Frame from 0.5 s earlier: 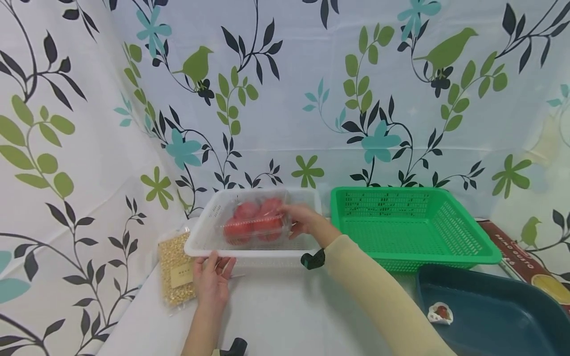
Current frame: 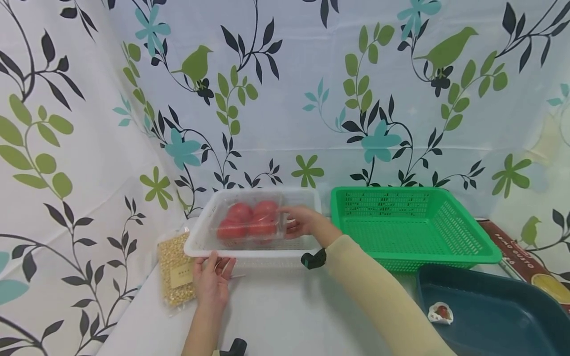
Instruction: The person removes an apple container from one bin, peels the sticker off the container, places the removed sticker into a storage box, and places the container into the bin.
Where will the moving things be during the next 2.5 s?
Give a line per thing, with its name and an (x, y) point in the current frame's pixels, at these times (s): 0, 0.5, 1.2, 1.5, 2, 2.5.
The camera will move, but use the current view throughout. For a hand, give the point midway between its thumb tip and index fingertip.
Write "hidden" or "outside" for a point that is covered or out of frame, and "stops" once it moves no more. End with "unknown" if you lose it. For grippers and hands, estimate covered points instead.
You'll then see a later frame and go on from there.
right hand: (277, 214) (279, 217) (288, 203) (294, 201) (312, 211) (334, 222)

